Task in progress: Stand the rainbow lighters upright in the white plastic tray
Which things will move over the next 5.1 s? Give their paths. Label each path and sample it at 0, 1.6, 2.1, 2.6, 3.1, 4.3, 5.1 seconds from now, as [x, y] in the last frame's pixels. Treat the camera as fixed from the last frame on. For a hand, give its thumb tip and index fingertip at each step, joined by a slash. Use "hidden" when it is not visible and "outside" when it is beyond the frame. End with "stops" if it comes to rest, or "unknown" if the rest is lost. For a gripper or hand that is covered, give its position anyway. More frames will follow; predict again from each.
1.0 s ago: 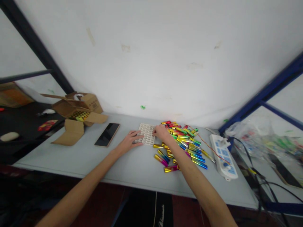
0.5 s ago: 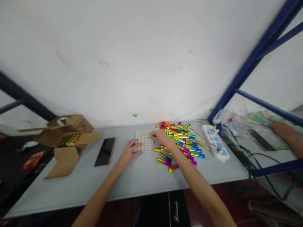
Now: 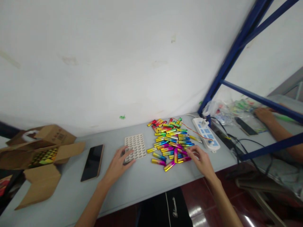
red and gold lighter: hidden [120, 139] [119, 140] [121, 135] [124, 136] stops
left hand: [133, 159]/[133, 151] [119, 131]/[123, 141] [119, 133]/[121, 142] [122, 132]/[122, 132] [125, 135]/[125, 135] [128, 132]/[126, 128] [145, 120]/[144, 124]
right hand: [188, 151]/[188, 153] [173, 124]/[177, 128] [174, 125]/[178, 128] [174, 125]/[178, 129] [174, 125]/[179, 129] [176, 123]/[179, 129] [176, 124]/[178, 131]

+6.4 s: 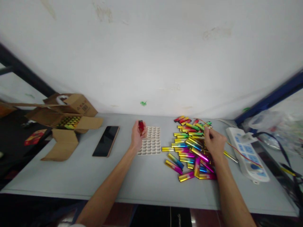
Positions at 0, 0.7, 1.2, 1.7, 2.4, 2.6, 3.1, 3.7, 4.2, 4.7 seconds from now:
red and gold lighter: hidden hidden hidden hidden hidden hidden hidden [172, 119] [157, 126] [153, 130]
left hand: [140, 118]/[143, 127] [143, 127]/[140, 123] [143, 127]/[141, 123] [143, 126]/[141, 123] [143, 127]/[141, 124] [143, 126]/[139, 124] [164, 119]/[164, 119] [176, 121]/[173, 117] [159, 122]/[159, 121] [155, 122]/[154, 134]
right hand: [205, 128]/[207, 138] [205, 128]/[206, 138] [205, 128]/[206, 138] [205, 127]/[207, 138] [205, 127]/[206, 138] [205, 127]/[206, 138] [207, 126]/[207, 137] [208, 127]/[206, 138] [208, 128]/[208, 139] [200, 129]/[203, 131]

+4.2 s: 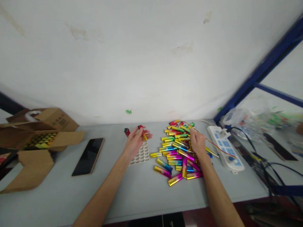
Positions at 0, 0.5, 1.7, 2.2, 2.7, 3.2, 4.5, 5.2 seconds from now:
red and gold lighter: [143, 133] [139, 138] [119, 132] [122, 136] [126, 136] stops
red and gold lighter: hidden hidden hidden hidden hidden hidden [144, 138] [134, 140]
left hand: [144, 129]/[145, 129] [140, 129]/[141, 142] [123, 129]/[120, 128] [128, 137]/[128, 137] [129, 138]/[126, 136] [161, 126]/[162, 127] [146, 133]/[147, 134] [141, 135]/[135, 147]
right hand: [190, 129]/[192, 139] [183, 132]/[187, 133] [185, 131]/[188, 132] [185, 131]/[188, 132] [185, 130]/[188, 132] [187, 129]/[189, 131] [185, 130]/[187, 132] [184, 130]/[187, 132]

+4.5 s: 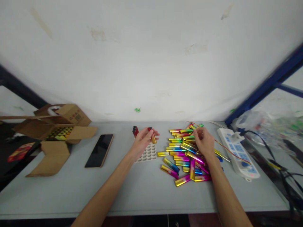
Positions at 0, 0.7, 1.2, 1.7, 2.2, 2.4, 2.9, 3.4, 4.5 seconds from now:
red and gold lighter: [152, 136] [142, 137] [143, 136] [129, 134] [131, 138] [132, 137] [134, 136] stops
left hand: [155, 131]/[155, 132] [149, 133]/[143, 144] [151, 132]/[146, 138] [132, 128]/[134, 132] [136, 139]/[138, 138] [136, 137]/[137, 137] [137, 137]/[138, 137] [160, 132]/[160, 132] [155, 130]/[149, 139]
right hand: [194, 131]/[196, 133] [193, 131]/[196, 133] [193, 131]/[196, 133] [193, 131]/[196, 133] [193, 131]/[196, 133] [193, 131]/[196, 133] [194, 131]/[196, 132] [202, 128]/[202, 130] [196, 130]/[197, 131]

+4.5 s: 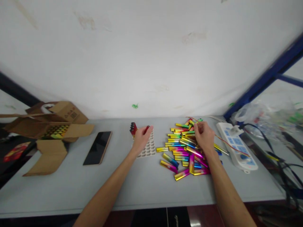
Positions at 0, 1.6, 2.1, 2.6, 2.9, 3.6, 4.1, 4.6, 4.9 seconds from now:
red and gold lighter: [146, 130] [139, 133] [128, 137] [130, 135] [132, 135] stops
red and gold lighter: hidden hidden hidden hidden hidden hidden [165, 122] [144, 136] [145, 136]
left hand: [153, 126]/[147, 135] [145, 132]/[143, 135] [134, 138]/[133, 136] [136, 136]/[135, 134] [136, 137]/[133, 132] [183, 129]/[182, 128] [169, 123]/[167, 122] [151, 132]/[145, 141] [146, 128]/[146, 140]
right hand: [194, 124]/[196, 126] [193, 125]/[195, 127] [193, 125]/[195, 126] [194, 124]/[196, 127] [194, 124]/[196, 126] [203, 122]/[202, 124] [199, 123]/[199, 125] [194, 124]/[197, 127] [194, 125]/[197, 127]

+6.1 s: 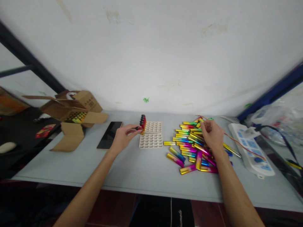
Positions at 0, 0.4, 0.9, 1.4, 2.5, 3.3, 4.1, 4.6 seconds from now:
left hand: [142, 131]/[141, 128] [143, 132]/[142, 130] [143, 129]/[142, 127] [147, 137]/[141, 124] [163, 142]/[164, 132] [165, 141]/[163, 132] [172, 129]/[172, 124] [182, 123]/[185, 122]
right hand: [201, 123]/[203, 125] [201, 122]/[203, 126] [201, 122]/[203, 125] [202, 121]/[203, 125] [200, 122]/[201, 126] [200, 122]/[201, 125] [213, 119]/[211, 121] [209, 120]/[206, 122]

